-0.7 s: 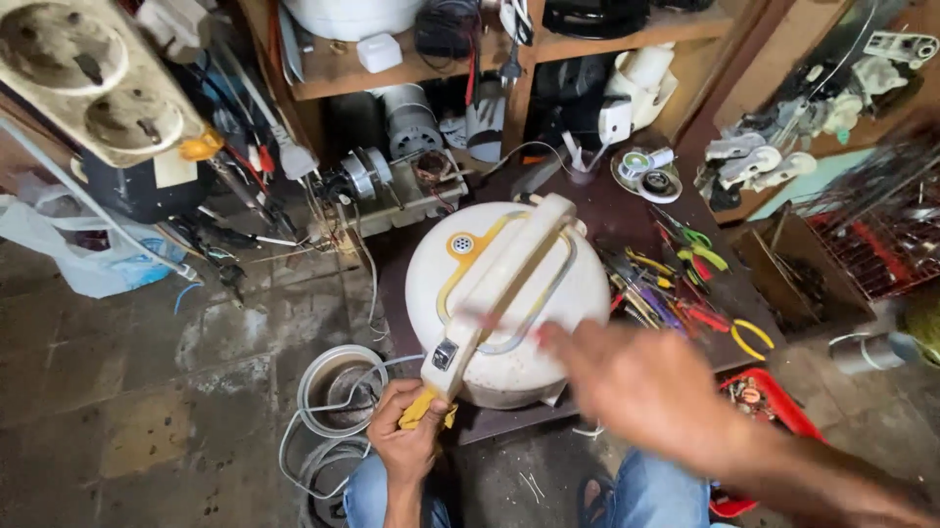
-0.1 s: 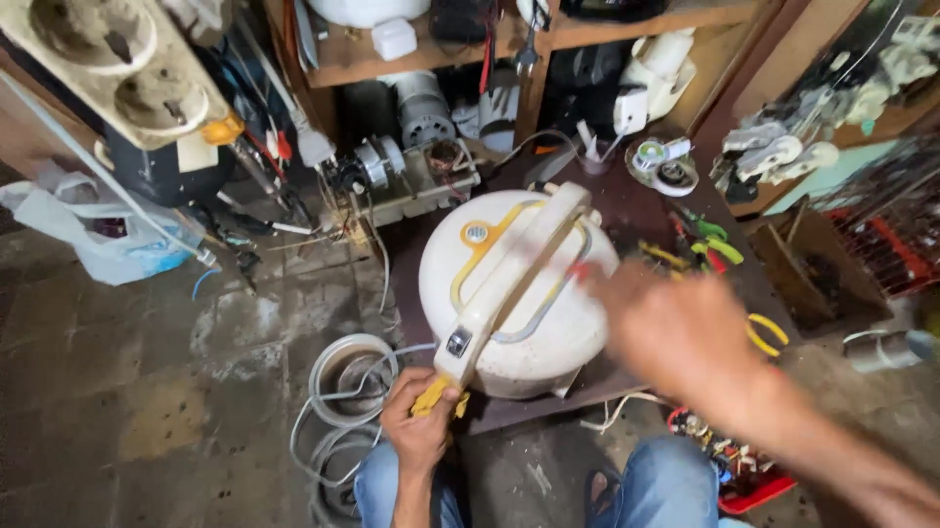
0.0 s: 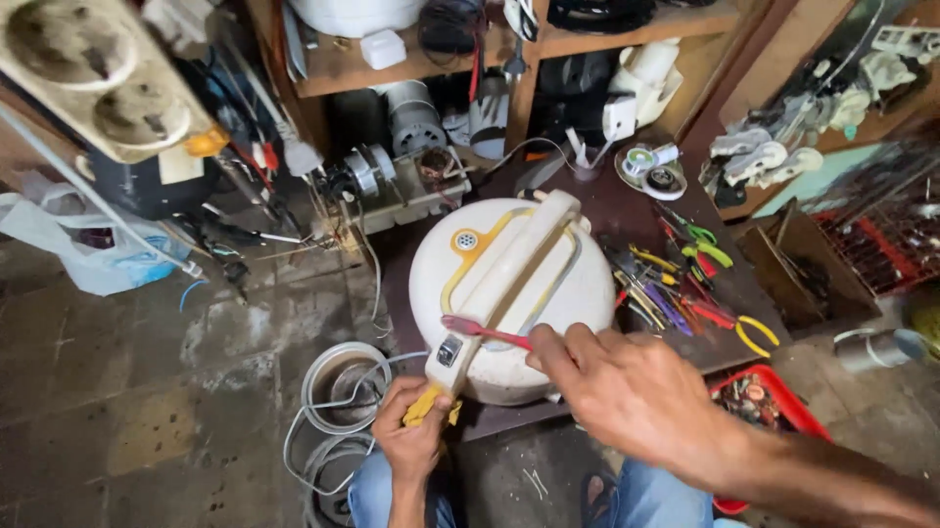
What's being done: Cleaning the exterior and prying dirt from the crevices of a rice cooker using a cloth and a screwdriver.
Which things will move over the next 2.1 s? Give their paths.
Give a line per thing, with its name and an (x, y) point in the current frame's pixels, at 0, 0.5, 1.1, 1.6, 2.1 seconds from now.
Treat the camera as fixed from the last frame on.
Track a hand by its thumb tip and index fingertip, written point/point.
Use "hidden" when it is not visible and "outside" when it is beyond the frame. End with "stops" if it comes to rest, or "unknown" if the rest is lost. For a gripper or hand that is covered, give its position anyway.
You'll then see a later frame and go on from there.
red toothbrush: (496, 334) (584, 250) (507, 331) (583, 240) (759, 351)
right hand: (575, 342)/(548, 321) (599, 277)/(609, 265) (581, 338)/(562, 320) (627, 291)/(603, 259) (740, 398)/(750, 365)

